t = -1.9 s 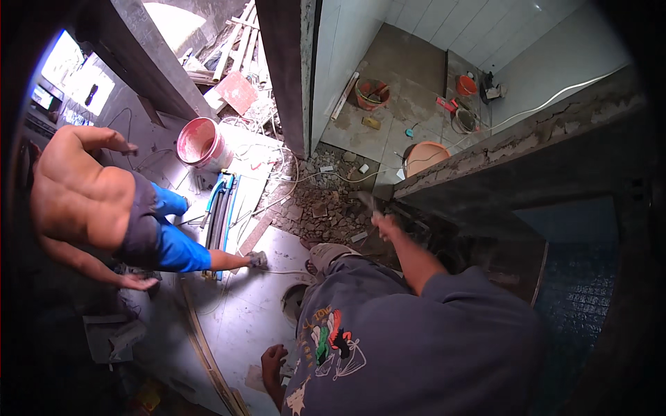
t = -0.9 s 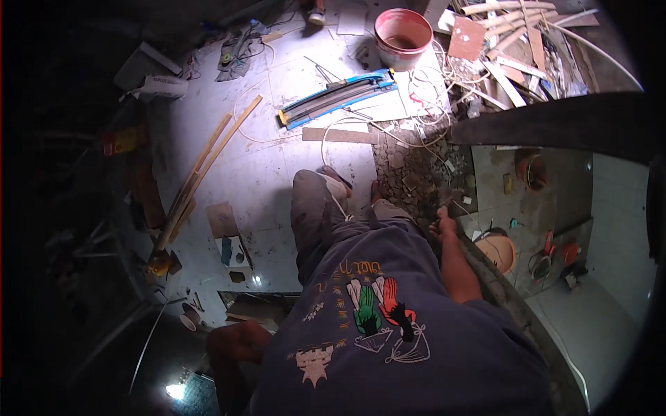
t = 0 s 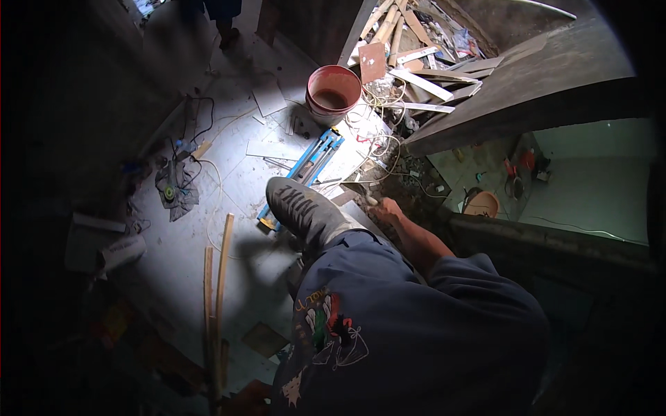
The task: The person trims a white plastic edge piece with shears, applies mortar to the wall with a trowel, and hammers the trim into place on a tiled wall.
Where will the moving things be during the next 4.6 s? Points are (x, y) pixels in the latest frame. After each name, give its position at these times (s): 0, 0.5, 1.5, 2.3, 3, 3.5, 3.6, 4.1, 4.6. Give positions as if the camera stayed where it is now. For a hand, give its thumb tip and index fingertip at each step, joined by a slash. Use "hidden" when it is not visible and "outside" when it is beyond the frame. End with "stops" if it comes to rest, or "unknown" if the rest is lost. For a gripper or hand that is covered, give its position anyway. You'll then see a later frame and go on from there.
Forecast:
small metal trowel: (360, 194) (304, 152) (372, 48) (423, 11) (398, 12) outside (391, 8) outside (321, 86)
left hand: (281, 393)/(282, 387) (159, 277)/(164, 276) (135, 86)/(134, 90) (144, 152)/(147, 155) (148, 107)/(149, 110) (156, 95)/(157, 100) (150, 97)/(149, 102) (151, 98)/(151, 102) (165, 92)/(165, 96)
right hand: (369, 209)/(376, 209) (308, 167)/(319, 167) (357, 50)/(356, 59) (412, 15)/(425, 16) (391, 16)/(406, 25) outside (393, 6)/(408, 12) outside (304, 91)/(315, 103)

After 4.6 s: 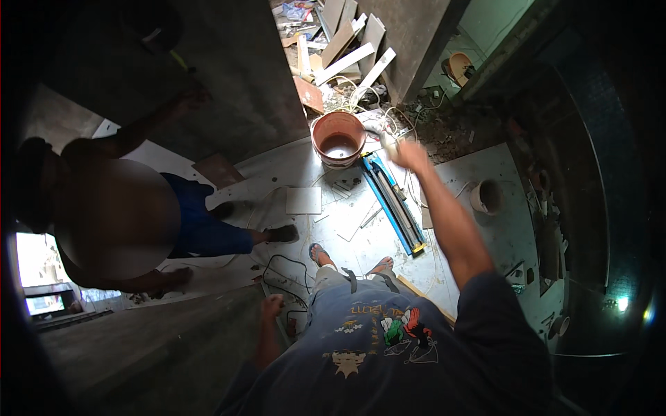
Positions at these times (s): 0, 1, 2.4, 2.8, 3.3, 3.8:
left hand: (280, 297)/(282, 298) (516, 132)/(515, 137) (503, 171)/(504, 170) (481, 209)/(477, 209) (502, 224)/(497, 224) (495, 228)/(490, 229)
right hand: (388, 158)/(400, 155) (408, 367)/(409, 370) (517, 301)/(511, 310) (529, 278)/(527, 289) (571, 225)/(571, 232) (548, 233)/(550, 240)

